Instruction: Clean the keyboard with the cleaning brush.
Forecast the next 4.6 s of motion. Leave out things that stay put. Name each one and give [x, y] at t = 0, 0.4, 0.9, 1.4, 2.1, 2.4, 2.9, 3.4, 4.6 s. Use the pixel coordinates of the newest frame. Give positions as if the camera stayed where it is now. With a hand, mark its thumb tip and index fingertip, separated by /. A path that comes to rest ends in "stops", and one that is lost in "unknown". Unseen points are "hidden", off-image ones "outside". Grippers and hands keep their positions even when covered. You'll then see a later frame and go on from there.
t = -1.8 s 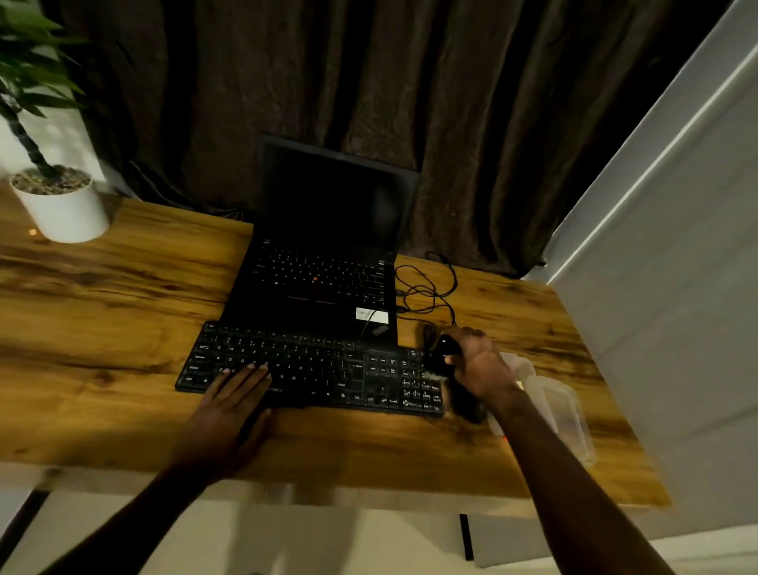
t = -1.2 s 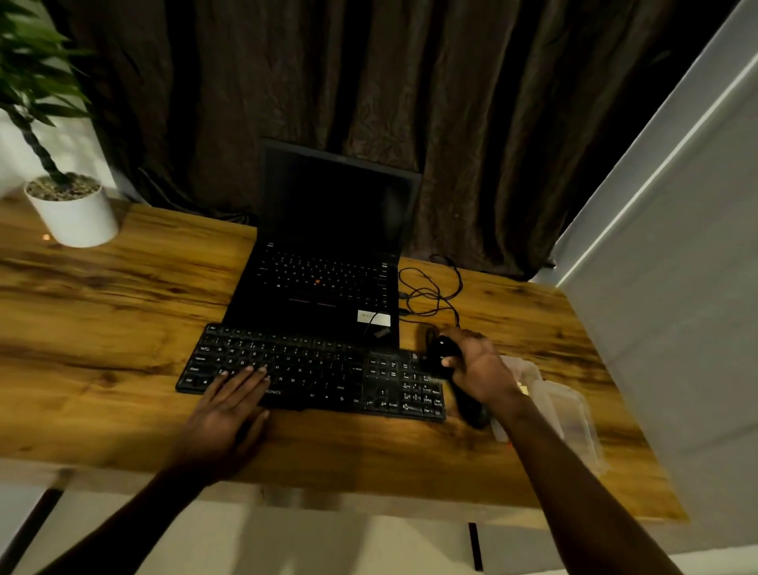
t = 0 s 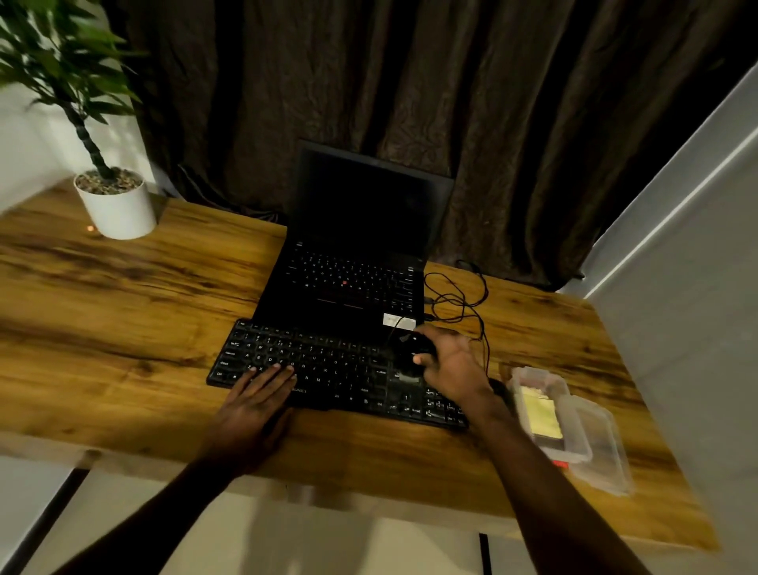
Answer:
black cleaning brush: [412, 350] [431, 353] [458, 364] [468, 371] [450, 371] [483, 377] [474, 376] [484, 390] [436, 379]
right hand: [422, 356]/[416, 325] [437, 362]/[428, 334] [460, 376]/[451, 346] [471, 384]/[458, 351] [463, 382]/[451, 355] [493, 390]/[481, 358] [486, 386]/[472, 354] [493, 400]/[483, 368] [444, 390]/[435, 356]

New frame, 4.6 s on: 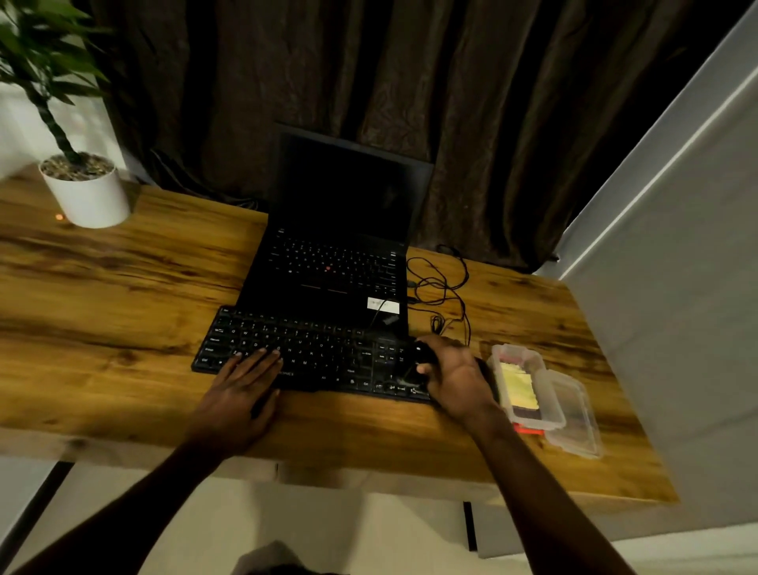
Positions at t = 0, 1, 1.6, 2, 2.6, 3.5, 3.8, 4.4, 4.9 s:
black cleaning brush: [419, 357] [393, 361] [391, 364] [421, 365] [437, 367] [468, 374] [430, 367] [443, 360] [441, 360]
right hand: [428, 367]/[418, 335] [405, 369]/[391, 333] [397, 371]/[386, 340] [429, 375]/[419, 340] [440, 378]/[431, 344] [474, 390]/[463, 353] [441, 376]/[430, 345] [451, 371]/[442, 338] [448, 367]/[441, 336]

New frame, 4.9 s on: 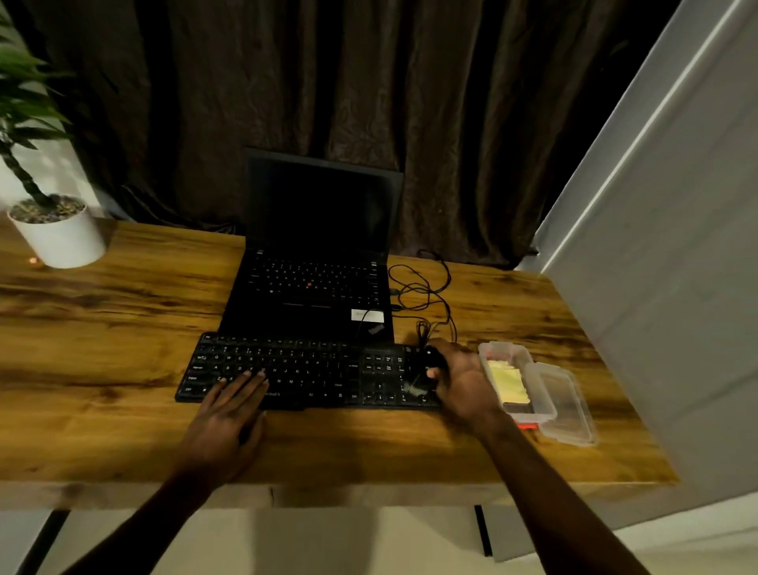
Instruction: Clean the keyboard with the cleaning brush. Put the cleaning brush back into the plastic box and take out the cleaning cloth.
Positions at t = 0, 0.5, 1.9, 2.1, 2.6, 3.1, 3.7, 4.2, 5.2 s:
black cleaning brush: [426, 364] [427, 373] [265, 367] [282, 378] [388, 392] [452, 407] [475, 432] [471, 425] hidden
left hand: [264, 411]/[264, 383] [266, 413]/[264, 383] [242, 388]/[241, 368] [292, 391]/[298, 385] [382, 404]/[382, 382] [437, 413]/[436, 389] [459, 434]/[456, 431] [447, 430]/[450, 422] [504, 427]/[510, 404]
right hand: [434, 370]/[424, 340] [436, 386]/[422, 349] [297, 389]/[310, 383] [305, 411]/[314, 406] [401, 385]/[383, 383] [450, 405]/[446, 388] [462, 457]/[475, 425] [453, 451]/[472, 423] [510, 383]/[509, 376]

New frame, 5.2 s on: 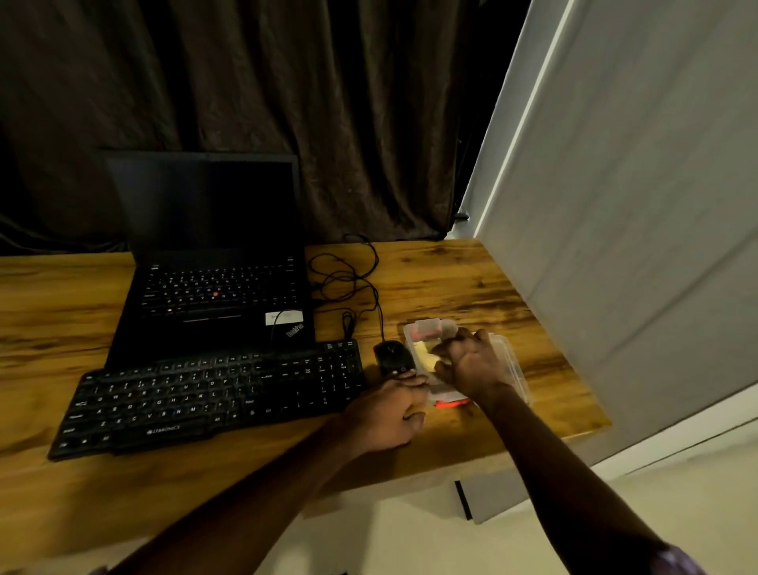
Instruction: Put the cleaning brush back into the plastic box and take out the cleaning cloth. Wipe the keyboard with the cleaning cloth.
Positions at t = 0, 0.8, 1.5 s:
yellow cleaning cloth: [428, 354] [312, 366] [182, 363]
left hand: [427, 412]/[434, 385] [296, 369]/[302, 363] [109, 363]/[109, 354]
right hand: [434, 362]/[437, 353] [318, 371]/[340, 331] [163, 368]/[173, 358]

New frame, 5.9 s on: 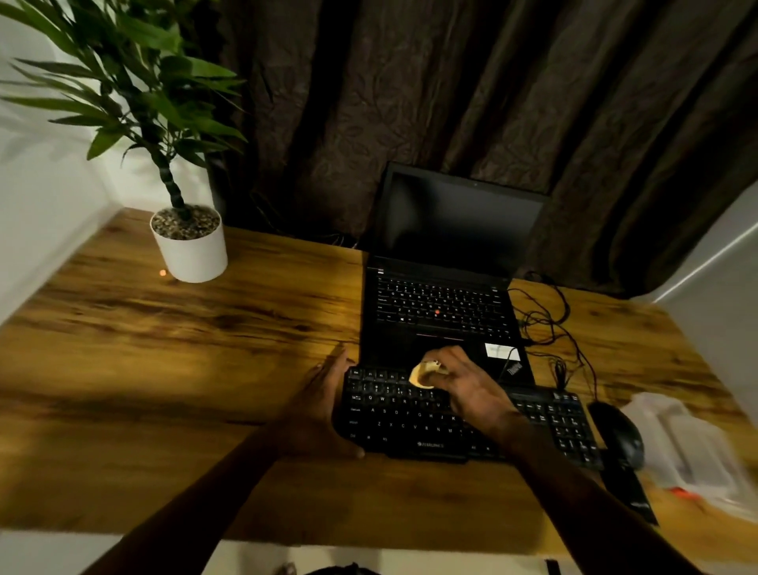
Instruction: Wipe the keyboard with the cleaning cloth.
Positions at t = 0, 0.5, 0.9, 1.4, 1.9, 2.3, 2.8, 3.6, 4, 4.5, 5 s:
yellow cleaning cloth: [425, 373] [445, 375] [449, 377] [475, 380] [489, 383] [498, 380] [505, 381] [511, 391] [499, 398] [459, 399] [435, 393]
right hand: [456, 398]/[421, 381] [474, 412]/[437, 386] [480, 411]/[444, 384] [503, 414]/[471, 389] [512, 412]/[485, 392] [505, 415]/[491, 387] [524, 408]/[498, 382] [511, 424]/[504, 393] [495, 439]/[492, 407] [473, 432]/[453, 402] [447, 416]/[434, 375]

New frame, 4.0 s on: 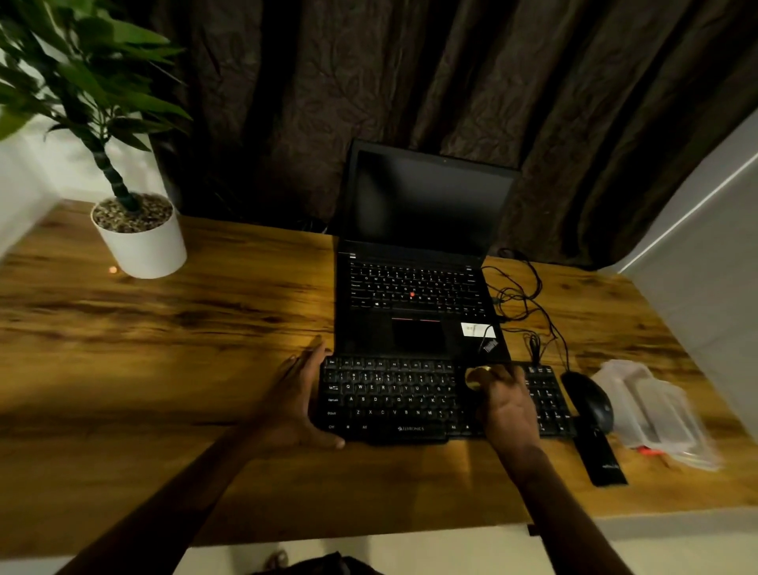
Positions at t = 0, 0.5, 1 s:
yellow cleaning cloth: [476, 377] [437, 381] [413, 377]
right hand: [473, 418]/[470, 386] [452, 413]/[431, 385] [425, 399]/[410, 359]

